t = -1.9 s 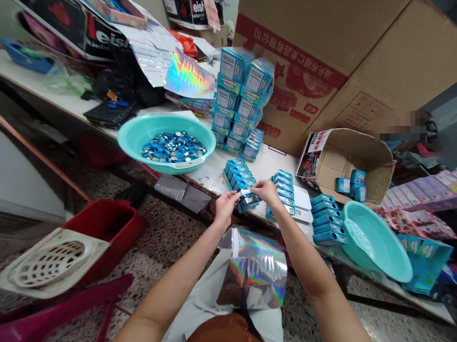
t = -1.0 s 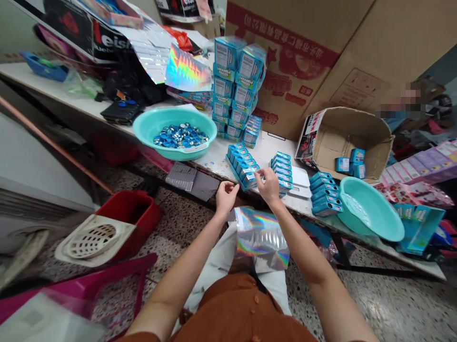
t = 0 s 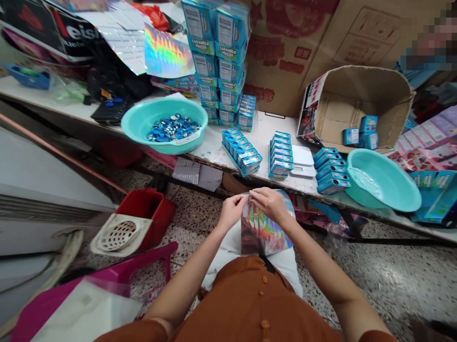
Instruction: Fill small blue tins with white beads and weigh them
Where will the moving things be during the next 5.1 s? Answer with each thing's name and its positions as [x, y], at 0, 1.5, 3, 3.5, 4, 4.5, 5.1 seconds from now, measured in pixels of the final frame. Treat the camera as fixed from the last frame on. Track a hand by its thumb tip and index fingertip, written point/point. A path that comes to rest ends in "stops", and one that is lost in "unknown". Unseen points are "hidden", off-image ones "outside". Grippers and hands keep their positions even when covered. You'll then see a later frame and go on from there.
holographic sticker strip: hidden [225, 138] [222, 140] [227, 142] [229, 143] [232, 144] [235, 147]
left hand: [248, 197]/[251, 198] [244, 197]/[250, 196] [226, 164]/[229, 166] [231, 152]/[231, 154] [230, 151]/[230, 152] [233, 151]/[232, 153] [234, 161]/[229, 163]
right hand: [252, 201]/[247, 195] [236, 139]/[241, 142] [235, 139]/[239, 142] [240, 141]/[243, 143] [243, 144]/[246, 146] [244, 146]/[247, 148] [243, 148]/[252, 145]

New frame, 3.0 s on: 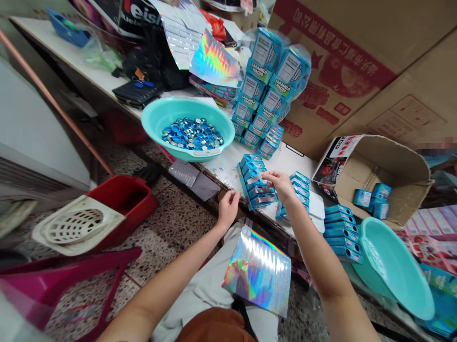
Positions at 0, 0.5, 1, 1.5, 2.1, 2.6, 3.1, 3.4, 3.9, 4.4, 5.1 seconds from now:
holographic sticker sheet: [258, 271] [258, 271] [258, 271] [258, 271] [258, 271] [263, 274] [290, 316] [316, 336] outside [295, 336] [268, 291]
holographic sticker strip: [254, 180] [256, 180] [256, 180] [258, 180] [259, 183] [264, 188] hidden hidden hidden hidden hidden
left hand: [240, 194]/[241, 196] [250, 183]/[247, 183] [249, 181]/[247, 182] [251, 182]/[249, 183] [247, 190]/[240, 189] [252, 231]/[246, 225] [262, 270]/[264, 260] [271, 279]/[271, 271] [276, 277]/[275, 267] [270, 268]/[264, 276] [245, 234]/[240, 226]
right hand: [262, 175]/[263, 177] [264, 176]/[266, 178] [265, 178]/[265, 180] [263, 179]/[265, 181] [262, 180]/[271, 180] [279, 200]/[279, 196] [274, 267]/[279, 242] [285, 280]/[282, 268] [281, 283]/[278, 271] [276, 282]/[272, 274] [298, 248]/[294, 248]

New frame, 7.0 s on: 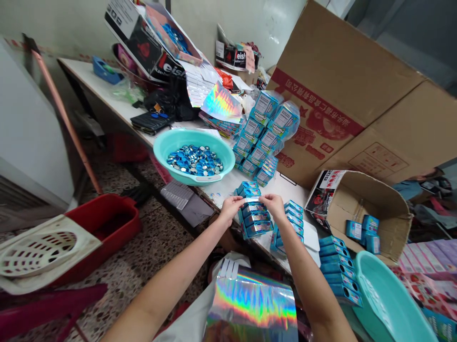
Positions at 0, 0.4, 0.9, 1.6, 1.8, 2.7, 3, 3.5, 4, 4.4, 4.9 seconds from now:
holographic sticker sheet: [251, 306] [251, 306] [251, 306] outside outside outside outside outside [260, 338] [255, 317] [255, 317]
holographic sticker strip: hidden hidden hidden hidden hidden hidden hidden hidden [277, 339] [274, 254] [253, 198]
left hand: [249, 199]/[243, 199] [249, 200]/[243, 199] [247, 205]/[241, 207] [246, 290]/[245, 268] [254, 320]/[254, 300] unknown
right hand: [260, 198]/[260, 200] [258, 199]/[260, 201] [259, 200]/[266, 203] [257, 287]/[261, 268] [260, 316]/[263, 288] outside/[289, 329] outside/[296, 339] outside [275, 330]/[271, 331] [282, 250]/[279, 251] [258, 193]/[257, 196]

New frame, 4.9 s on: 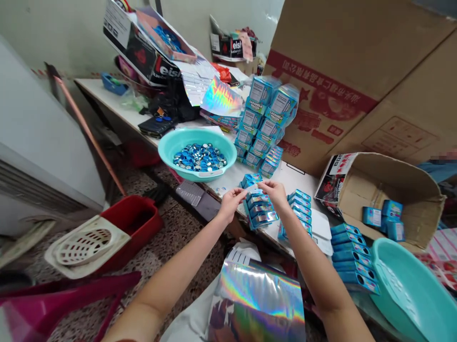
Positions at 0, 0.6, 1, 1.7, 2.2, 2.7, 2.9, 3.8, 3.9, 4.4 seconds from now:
holographic sticker sheet: [258, 299] [258, 299] [258, 299] [258, 299] [258, 299] [268, 339] outside outside outside outside
left hand: [248, 190]/[245, 192] [247, 182]/[245, 185] [248, 182]/[245, 185] [250, 182]/[245, 185] [241, 221]/[236, 220] [252, 272]/[253, 255] [257, 298]/[258, 279] [262, 314]/[260, 313] [261, 311]/[258, 311] [258, 303]/[254, 305]
right hand: [258, 183]/[259, 186] [258, 180]/[259, 182] [258, 181]/[259, 182] [258, 183]/[265, 178] [265, 207]/[263, 206] [273, 279]/[276, 263] [272, 310]/[270, 289] [263, 330]/[261, 309] [264, 330]/[261, 310] [266, 318]/[262, 311]

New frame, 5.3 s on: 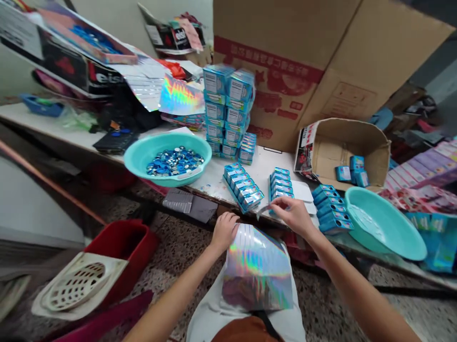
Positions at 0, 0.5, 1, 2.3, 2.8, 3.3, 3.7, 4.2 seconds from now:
holographic sticker sheet: [257, 268] [278, 249] stops
holographic sticker strip: [264, 209] [227, 168] [225, 166] [226, 168] [228, 168] [229, 168] stops
left hand: [238, 224]/[241, 219] [220, 172]/[220, 175] [222, 166]/[220, 170] [222, 171]/[221, 174] [224, 171]/[222, 175] [226, 171]/[225, 175] [227, 171]/[225, 175] [221, 180]/[219, 182]
right hand: [272, 206]/[271, 208] [233, 167]/[235, 169] [231, 165]/[233, 165] [229, 167]/[233, 167] [229, 167]/[232, 166] [231, 167]/[232, 165] [230, 168]/[237, 162] [248, 161]/[247, 160]

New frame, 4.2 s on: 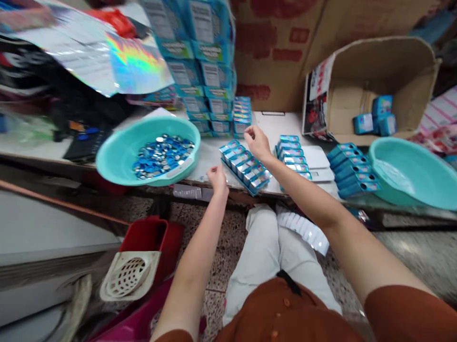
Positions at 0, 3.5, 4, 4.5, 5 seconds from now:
pack of small blue boxes: [245, 167] [247, 171] [262, 246] outside outside
left hand: [221, 164]/[219, 168] [254, 174]/[253, 175] unknown

